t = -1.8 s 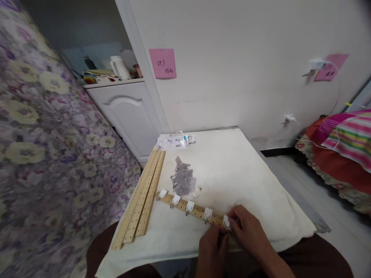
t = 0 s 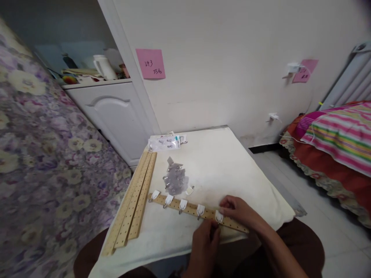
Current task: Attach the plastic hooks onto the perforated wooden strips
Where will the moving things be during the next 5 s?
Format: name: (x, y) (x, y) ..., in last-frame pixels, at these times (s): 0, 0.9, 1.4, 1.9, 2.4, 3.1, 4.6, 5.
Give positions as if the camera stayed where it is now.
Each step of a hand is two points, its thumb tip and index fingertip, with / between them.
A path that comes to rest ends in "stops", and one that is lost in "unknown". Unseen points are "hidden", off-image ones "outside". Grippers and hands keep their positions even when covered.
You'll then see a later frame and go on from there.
white plastic hook: (190, 190) (190, 190) (189, 191) (221, 212) (241, 249) (240, 250) (242, 223) (243, 222)
left hand: (217, 231)/(220, 232) (213, 240)/(217, 239) (211, 244)/(216, 242) (220, 239)/(225, 240) unknown
right hand: (223, 211)/(223, 209) (213, 192)/(210, 192) (194, 194)/(190, 189) (225, 216)/(221, 213) (251, 259)/(238, 250) (243, 256)/(237, 250) (244, 218)/(236, 216) (243, 216)/(237, 215)

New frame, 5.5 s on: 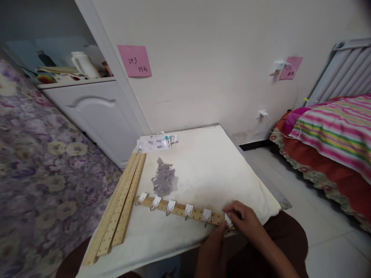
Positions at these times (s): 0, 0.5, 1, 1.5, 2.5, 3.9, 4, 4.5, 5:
left hand: (225, 245)/(226, 223) (222, 249)/(227, 222) (221, 250)/(227, 222) (220, 250)/(227, 223) (187, 248)/(191, 249) (165, 221)/(170, 214) (165, 220)/(170, 215) (163, 222)/(166, 212) (158, 223)/(162, 214)
right hand: (229, 213)/(224, 213) (229, 211)/(225, 214) (228, 219)/(227, 216) (226, 219)/(227, 217) (212, 203)/(213, 205) (172, 211)/(175, 205) (172, 211)/(175, 206) (182, 211)/(185, 202) (195, 223)/(194, 210)

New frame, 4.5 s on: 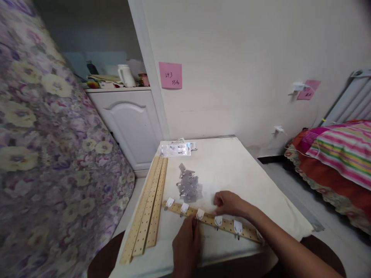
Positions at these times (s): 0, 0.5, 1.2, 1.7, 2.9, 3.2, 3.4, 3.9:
left hand: (195, 225)/(196, 216) (191, 225)/(193, 217) (192, 228)/(193, 224) (212, 231)/(215, 228) (214, 227)/(217, 225) (214, 227)/(217, 223) (213, 229)/(216, 226) (205, 236)/(208, 232)
right hand: (215, 216)/(215, 207) (225, 230)/(222, 217) (223, 224)/(223, 215) (224, 216)/(222, 215) (216, 218)/(217, 213) (216, 219)/(217, 210) (217, 219)/(217, 211) (224, 228)/(225, 215)

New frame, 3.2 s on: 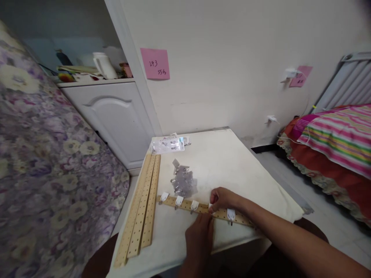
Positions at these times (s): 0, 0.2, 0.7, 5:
perforated wooden strip with white hooks: (203, 209) (203, 209) (205, 210) (253, 161)
left hand: (210, 222)/(213, 217) (209, 224)/(212, 220) (201, 232)/(204, 227) unknown
right hand: (212, 214)/(213, 205) (212, 214)/(213, 206) (220, 222)/(220, 209) (243, 195)/(241, 197)

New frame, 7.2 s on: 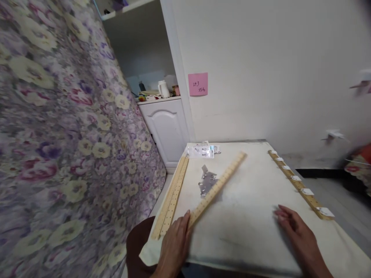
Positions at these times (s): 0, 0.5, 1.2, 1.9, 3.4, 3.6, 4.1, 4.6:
perforated wooden strip: (216, 189) (241, 216) (242, 219) (238, 217) stops
clear adhesive hook: hidden hidden hidden (219, 193) (223, 197) (221, 199) (211, 215) (208, 224)
left hand: (189, 232)/(190, 213) (196, 220)/(204, 212) (190, 215)/(191, 203) (186, 216)/(186, 204) (188, 216)/(190, 210) (188, 216)/(190, 211) (199, 211)/(206, 214) (208, 228)/(205, 224)
right hand: (280, 217)/(279, 208) (292, 220)/(292, 212) (297, 230)/(298, 224) (224, 201)/(222, 201) (227, 195)/(229, 199) (226, 199)/(227, 201) (221, 220)/(218, 222) (219, 232)/(209, 231)

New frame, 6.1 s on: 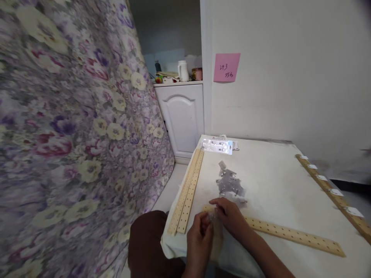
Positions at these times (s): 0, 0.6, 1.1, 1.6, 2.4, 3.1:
clear adhesive hook: (212, 215) (207, 209) (208, 208) stops
left hand: (211, 224)/(210, 216) (205, 216)/(207, 211) (205, 215)/(207, 212) stops
right hand: (219, 208)/(210, 203) (213, 203)/(205, 200) (213, 203)/(206, 200) (212, 206)/(207, 200) (211, 207)/(207, 200) (212, 203)/(208, 198)

